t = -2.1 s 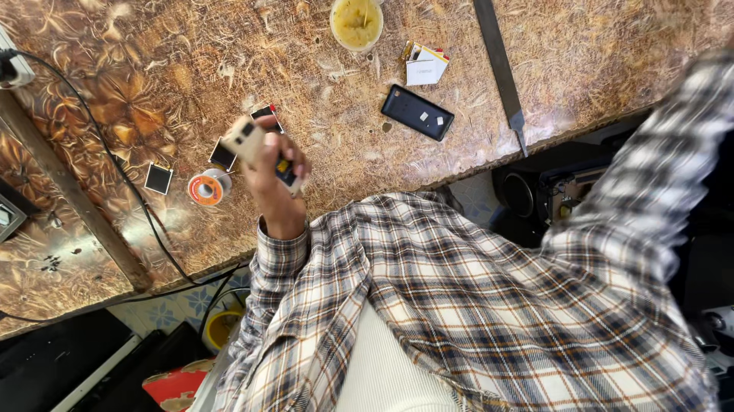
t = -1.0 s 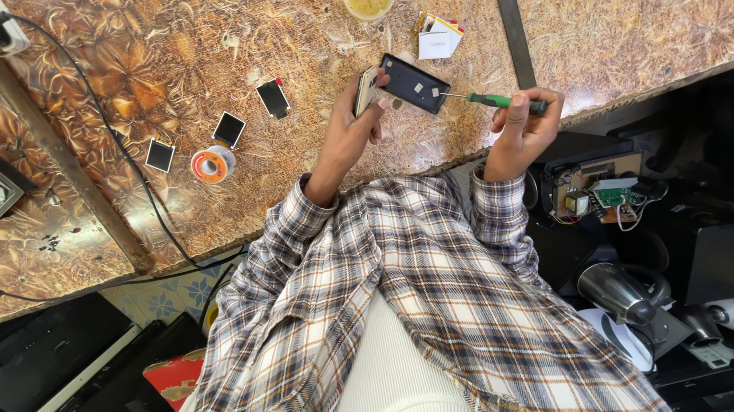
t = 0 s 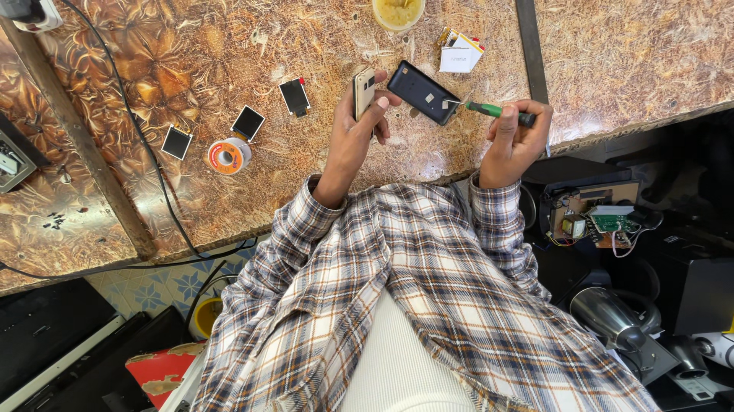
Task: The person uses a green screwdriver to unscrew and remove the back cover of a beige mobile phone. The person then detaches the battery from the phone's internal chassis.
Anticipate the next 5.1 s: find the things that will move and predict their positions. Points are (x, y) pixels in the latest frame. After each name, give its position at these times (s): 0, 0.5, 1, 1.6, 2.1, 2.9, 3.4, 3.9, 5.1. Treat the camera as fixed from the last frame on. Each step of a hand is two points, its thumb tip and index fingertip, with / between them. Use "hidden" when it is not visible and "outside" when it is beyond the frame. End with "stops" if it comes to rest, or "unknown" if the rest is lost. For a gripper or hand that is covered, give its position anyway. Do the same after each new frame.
beige mobile phone: (364, 97) (361, 98) (342, 114) (331, 117) (332, 119) (328, 119) (319, 114) (326, 120) (336, 127)
green screwdriver: (490, 110) (487, 110) (463, 148) (409, 172) (407, 174) (403, 173) (394, 162) (387, 165) (509, 117)
left hand: (383, 99)/(385, 75) (381, 98)/(383, 76) (334, 85)/(375, 74) (308, 84)/(362, 77) (311, 87)/(365, 79) (317, 85)/(357, 85) (310, 85)/(349, 80) (315, 94)/(351, 95) (320, 97)/(364, 92)
right hand: (514, 107)/(513, 111) (510, 107)/(510, 111) (510, 144)/(507, 142) (446, 179)/(447, 169) (442, 177)/(441, 170) (404, 189)/(414, 160) (404, 167)/(424, 154) (395, 166)/(412, 154) (529, 115)/(535, 118)

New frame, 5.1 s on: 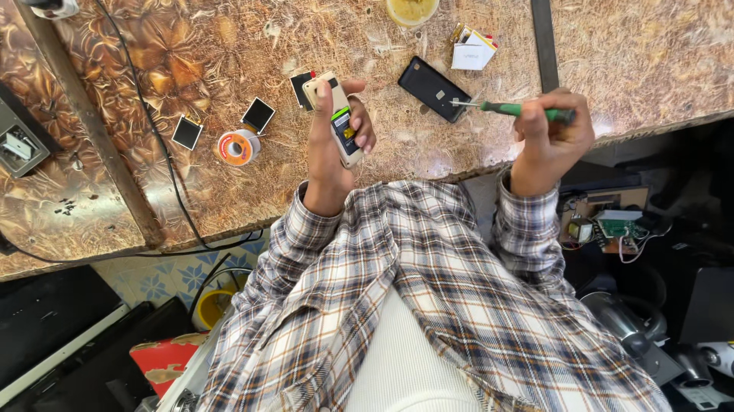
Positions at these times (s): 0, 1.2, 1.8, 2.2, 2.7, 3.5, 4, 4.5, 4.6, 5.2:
beige mobile phone: (336, 119) (311, 123) (294, 128) (298, 127) (300, 133) (316, 134) (327, 134) (331, 131) stops
green screwdriver: (510, 109) (473, 168) (412, 176) (415, 176) (421, 173) (418, 163) stops
left hand: (319, 87)/(364, 83) (266, 89)/(331, 84) (246, 96)/(307, 80) (250, 95)/(310, 80) (250, 101)/(320, 82) (284, 103)/(342, 85) (292, 101)/(354, 79) (298, 97)/(359, 76) stops
right hand: (530, 106)/(537, 110) (517, 173)/(515, 158) (446, 181)/(452, 170) (447, 180)/(449, 170) (455, 170)/(456, 164) (413, 186)/(433, 150) (420, 169)/(436, 158) (427, 172)/(429, 157) (426, 168)/(434, 153) (426, 167)/(431, 152)

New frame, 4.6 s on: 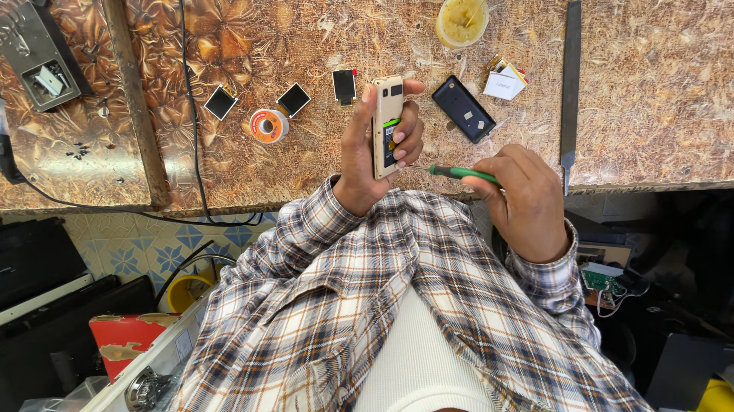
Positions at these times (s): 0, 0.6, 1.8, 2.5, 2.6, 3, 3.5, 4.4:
beige mobile phone: (388, 126) (389, 126) (398, 123) (390, 125) (390, 124) (387, 125) (403, 126) (421, 141)
green screwdriver: (462, 173) (462, 171) (521, 162) (522, 135) (516, 133) (508, 130) (519, 138) (526, 149)
left hand: (368, 89)/(424, 83) (369, 88)/(425, 83) (377, 86)/(434, 88) (365, 85)/(422, 89) (365, 85)/(421, 90) (363, 86)/(418, 90) (381, 90)/(438, 85) (445, 127)/(475, 105)
right hand: (465, 179)/(474, 168) (464, 179)/(473, 165) (524, 160)/(543, 160) (530, 123)/(538, 133) (522, 123)/(530, 132) (513, 119)/(520, 130) (540, 131)/(544, 143) (558, 153)/(558, 151)

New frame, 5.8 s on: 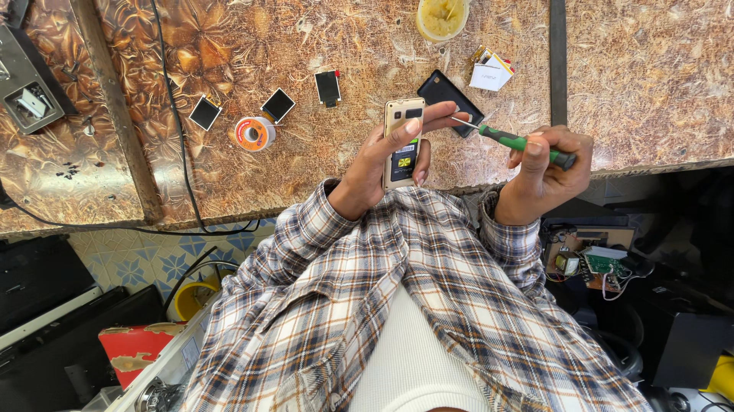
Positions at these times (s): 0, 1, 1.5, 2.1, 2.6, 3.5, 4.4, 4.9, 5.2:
beige mobile phone: (403, 142) (400, 141) (405, 144) (404, 143) (390, 131) (398, 130) (400, 133) (400, 135) (408, 140)
green screwdriver: (512, 141) (504, 138) (517, 160) (493, 154) (464, 132) (469, 118) (472, 121) (471, 119) (481, 124)
left hand: (417, 124)/(453, 103) (416, 121)/(448, 98) (417, 127)/(446, 96) (421, 133)/(441, 90) (408, 113)/(416, 77) (416, 116)/(425, 85) (417, 118)/(425, 91) (419, 117)/(427, 92) (429, 125)/(437, 97)
right hand: (544, 139)/(542, 138) (533, 135)/(532, 135) (554, 174)/(557, 171) (511, 162)/(520, 158) (461, 133)/(475, 126) (487, 126)/(496, 119) (476, 124)/(485, 119) (475, 127)/(493, 124) (479, 127)/(490, 118)

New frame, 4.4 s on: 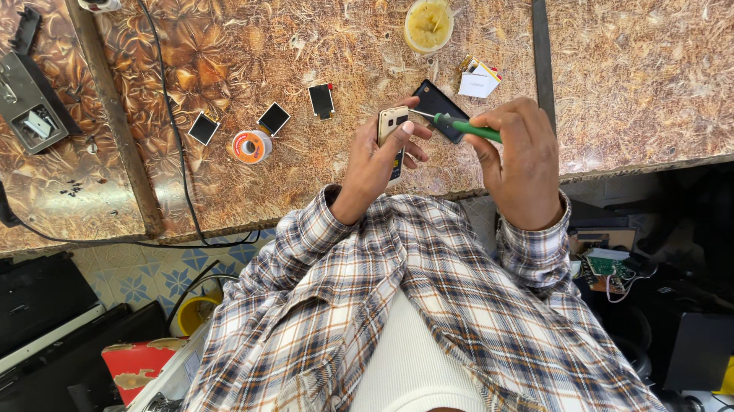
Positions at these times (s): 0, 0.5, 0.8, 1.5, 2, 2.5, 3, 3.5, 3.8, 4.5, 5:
beige mobile phone: (393, 141) (394, 142) (401, 147) (397, 147) (399, 147) (412, 146) (410, 144) (409, 143) (411, 142) (410, 142) (413, 150)
green screwdriver: (461, 126) (460, 124) (470, 129) (489, 126) (488, 123) (497, 124) (498, 124) (499, 124) (498, 123) (500, 124) (522, 131)
left hand: (408, 125)/(416, 100) (411, 124)/(418, 100) (421, 131)/(428, 104) (415, 129)/(423, 110) (416, 130)/(425, 113) (427, 125)/(448, 116) (420, 121)/(447, 114) (421, 120)/(447, 114) (422, 120)/(447, 113) (421, 119)/(443, 111) (400, 105)/(457, 101)
right hand: (465, 129)/(474, 124) (465, 132)/(482, 129) (469, 132)/(479, 122) (497, 115)/(502, 118) (493, 110)/(500, 115) (514, 113)/(516, 116) (515, 112)/(517, 115) (514, 112)/(516, 116) (512, 112)/(516, 117) (517, 115)/(521, 117) (565, 127)/(550, 123)

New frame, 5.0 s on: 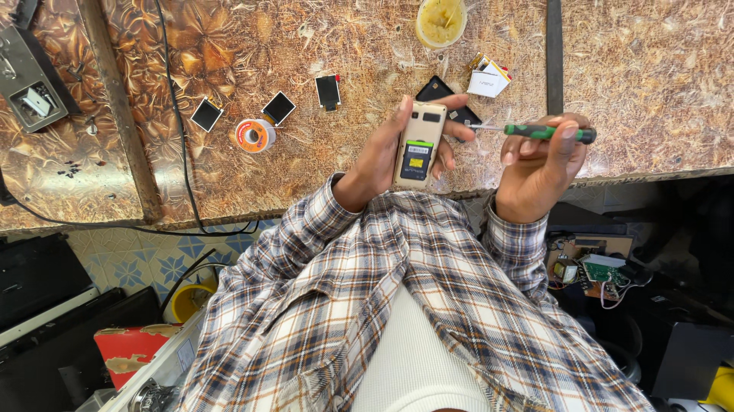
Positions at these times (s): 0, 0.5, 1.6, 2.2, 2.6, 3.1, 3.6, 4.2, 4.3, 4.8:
beige mobile phone: (420, 145) (420, 156) (420, 152) (408, 140) (407, 139) (403, 134) (405, 134) (396, 132) stops
green screwdriver: (531, 132) (530, 134) (501, 129) (464, 137) (465, 136) (468, 142) (465, 143) (449, 155) stops
left hand: (409, 99)/(467, 97) (401, 108)/(475, 111) (423, 135)/(457, 92) (399, 103)/(437, 75) (397, 104)/(435, 74) (399, 105)/(422, 71) (402, 106)/(424, 72) (392, 100)/(412, 72) (389, 98)/(409, 69) (393, 99)/(414, 72)
right hand: (575, 129)/(560, 125) (580, 131)/(557, 127) (540, 122)/(526, 120) (489, 122)/(486, 130) (489, 123)/(489, 129) (490, 130)/(495, 137) (486, 132)/(491, 139) (452, 161)/(477, 152) (452, 158)/(466, 156) (454, 155)/(468, 154)

